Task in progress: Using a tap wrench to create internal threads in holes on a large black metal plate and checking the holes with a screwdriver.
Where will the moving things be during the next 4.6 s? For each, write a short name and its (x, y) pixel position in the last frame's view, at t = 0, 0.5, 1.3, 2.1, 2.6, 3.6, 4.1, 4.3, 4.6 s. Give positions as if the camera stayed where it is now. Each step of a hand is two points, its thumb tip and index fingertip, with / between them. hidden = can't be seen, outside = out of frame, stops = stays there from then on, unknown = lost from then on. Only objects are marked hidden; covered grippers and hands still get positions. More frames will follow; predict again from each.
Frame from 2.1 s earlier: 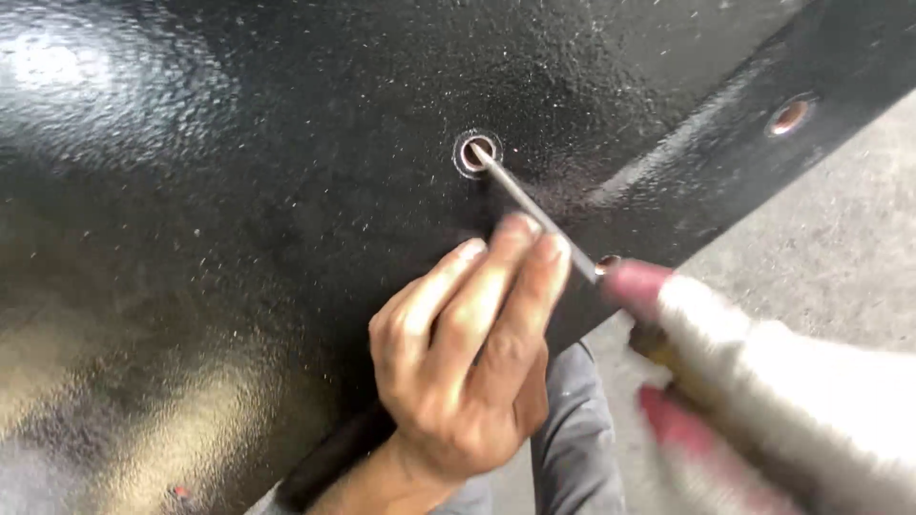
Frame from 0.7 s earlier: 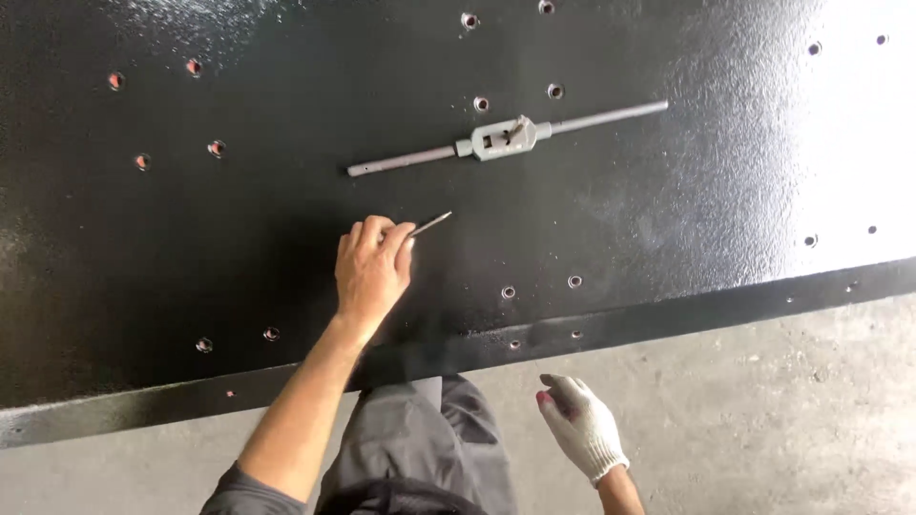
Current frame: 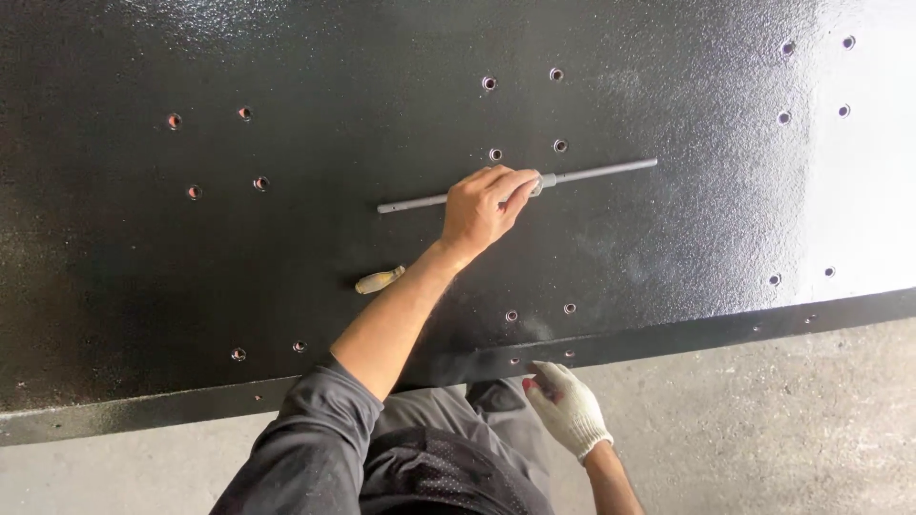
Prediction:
gray metal tap wrench with tap: (527, 185) (532, 190) (596, 328) (512, 341) (500, 342) (498, 332) (513, 312) (509, 333) (512, 321)
left hand: (537, 188)/(536, 176) (527, 205)/(523, 175) (569, 388)/(557, 356) (323, 280)/(308, 271) (324, 274)/(312, 267) stops
right hand: (529, 388)/(534, 367) (577, 363)/(575, 340) (569, 334)/(552, 301) (506, 351)/(513, 328) (498, 342)/(510, 336) (492, 344)/(512, 325) (505, 326)/(518, 325) (504, 338)/(515, 330) (503, 330)/(511, 318)

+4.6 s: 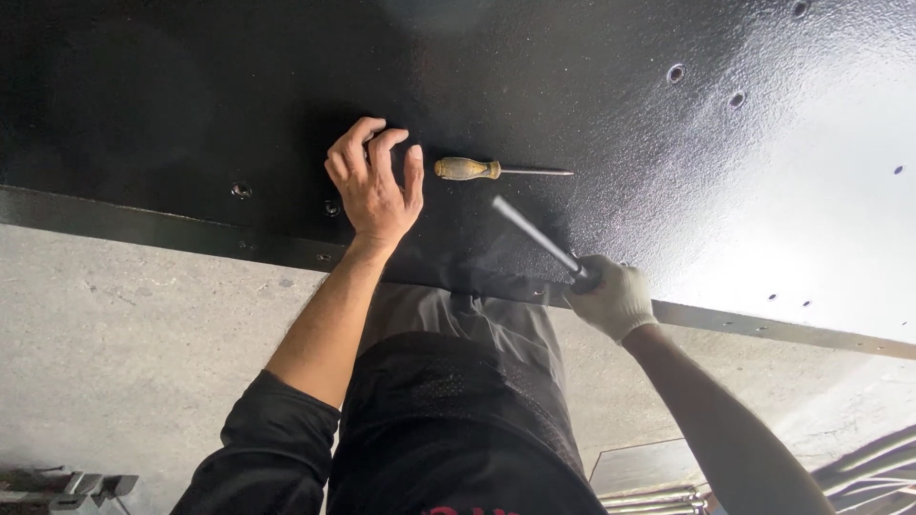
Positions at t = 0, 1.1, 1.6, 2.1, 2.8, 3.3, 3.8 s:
left hand: (416, 146)/(400, 131) (518, 336)/(516, 340) (516, 326)/(512, 321) (534, 333)/(536, 316) (526, 331)/(533, 326) (521, 317)/(521, 303) (541, 328)/(538, 316)
right hand: (574, 283)/(579, 271) (590, 271)/(593, 273) (577, 300)/(585, 280) (565, 281)/(572, 267) (587, 271)/(592, 275) (575, 293)/(586, 273) (573, 279)/(584, 257)

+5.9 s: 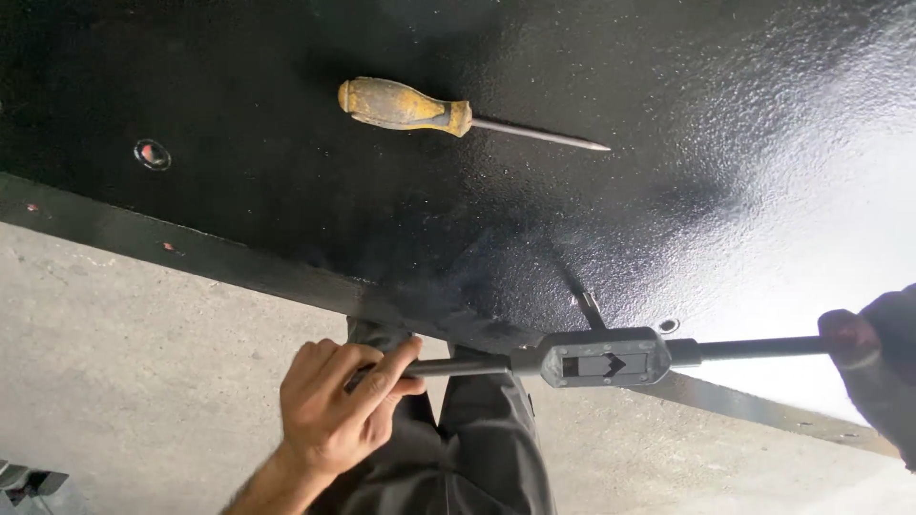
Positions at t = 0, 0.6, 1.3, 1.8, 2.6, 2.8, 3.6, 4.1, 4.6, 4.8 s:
gray metal tap wrench with tap: (604, 359) (640, 354) (663, 359) (676, 358) (602, 372) (613, 362) (638, 338) (602, 371) (559, 363) (613, 329)
left hand: (418, 385)/(409, 344) (454, 342)/(457, 294) (564, 200)/(576, 182) (582, 155)/(556, 151) (433, 251)/(395, 286) (451, 256)/(405, 297) (532, 436)/(539, 413) (525, 452)/(524, 448) (466, 365)/(448, 313) (468, 430)/(463, 395)

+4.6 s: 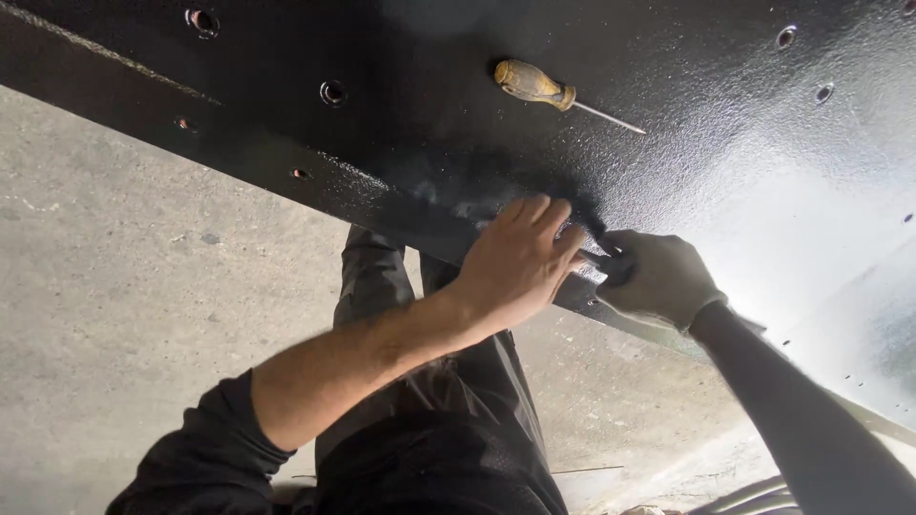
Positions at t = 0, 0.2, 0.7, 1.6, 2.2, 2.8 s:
gray metal tap wrench with tap: (615, 267) (632, 256) (637, 277) (625, 274) (648, 278) (659, 398)
left hand: (582, 258)/(568, 228) (580, 296)/(580, 275) (584, 330)/(582, 329) (574, 331)/(575, 307) (553, 338)/(542, 327) (608, 353)/(609, 323)
right hand: (603, 284)/(604, 252) (603, 269)/(610, 242) (630, 238)/(617, 240) (611, 283)/(607, 232) (628, 253)/(611, 240) (630, 392)/(634, 362)

